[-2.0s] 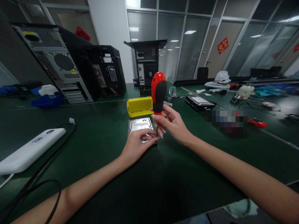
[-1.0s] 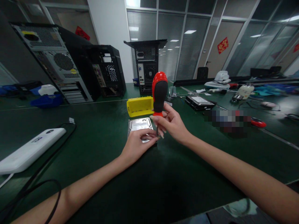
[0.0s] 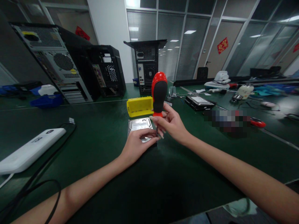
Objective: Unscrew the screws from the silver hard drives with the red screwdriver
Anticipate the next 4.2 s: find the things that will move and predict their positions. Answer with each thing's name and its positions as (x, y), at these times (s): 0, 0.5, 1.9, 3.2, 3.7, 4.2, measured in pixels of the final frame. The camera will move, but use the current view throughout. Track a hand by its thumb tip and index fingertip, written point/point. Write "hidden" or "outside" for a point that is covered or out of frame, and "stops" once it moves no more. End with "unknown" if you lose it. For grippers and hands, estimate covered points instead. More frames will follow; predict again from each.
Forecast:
right hand: (152, 119)/(154, 109) (151, 121)/(154, 106) (153, 116)/(151, 113) (156, 115)/(148, 110) (151, 120)/(155, 113) (145, 120)/(152, 110)

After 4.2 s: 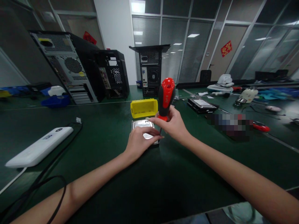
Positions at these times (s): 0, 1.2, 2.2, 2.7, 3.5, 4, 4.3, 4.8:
red and black screwdriver: (165, 106) (165, 106) (174, 109) (173, 109) (171, 106) stops
right hand: (149, 121)/(155, 112) (149, 119)/(155, 119) (156, 119)/(162, 121) (166, 118)/(159, 113) (162, 118)/(160, 118) stops

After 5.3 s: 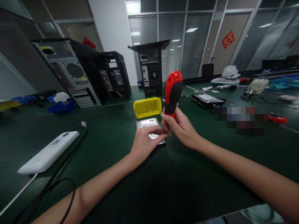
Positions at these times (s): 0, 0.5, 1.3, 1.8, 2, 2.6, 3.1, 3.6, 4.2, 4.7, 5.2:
right hand: (163, 117)/(161, 115) (159, 115)/(160, 110) (161, 113)/(157, 105) stops

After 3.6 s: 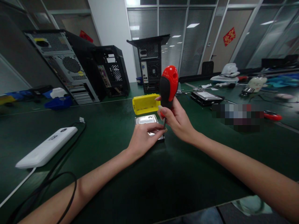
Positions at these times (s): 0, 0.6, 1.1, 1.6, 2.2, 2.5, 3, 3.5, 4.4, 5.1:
right hand: (161, 108)/(157, 100) (160, 108)/(157, 101) (160, 107)/(157, 101) (160, 108)/(157, 101) (160, 107)/(157, 101) (159, 108)/(156, 101) (159, 110)/(157, 103) (159, 109)/(157, 102) (159, 110)/(156, 101) (161, 94)/(163, 61)

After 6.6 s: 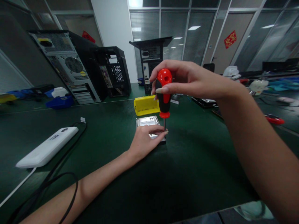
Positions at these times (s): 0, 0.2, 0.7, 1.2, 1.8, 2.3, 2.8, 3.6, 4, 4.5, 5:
right hand: (164, 93)/(149, 82) (164, 93)/(151, 83) (163, 95)/(152, 83) (162, 96)/(155, 84) (158, 79)/(154, 89) (158, 90)/(158, 86) (149, 90)/(156, 88) (151, 92)/(157, 89) (159, 85)/(155, 89) stops

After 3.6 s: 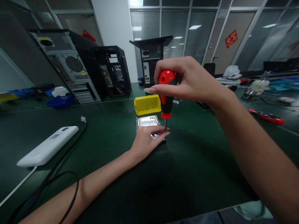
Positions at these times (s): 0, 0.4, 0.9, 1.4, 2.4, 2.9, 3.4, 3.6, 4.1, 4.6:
right hand: (150, 92)/(157, 89) (159, 85)/(154, 89) (159, 86)/(155, 88) (157, 87)/(154, 87) (154, 87)/(158, 87) (157, 87)/(148, 81) (150, 94)/(150, 85) (149, 96)/(150, 86) (152, 90)/(147, 88) (156, 78)/(150, 90)

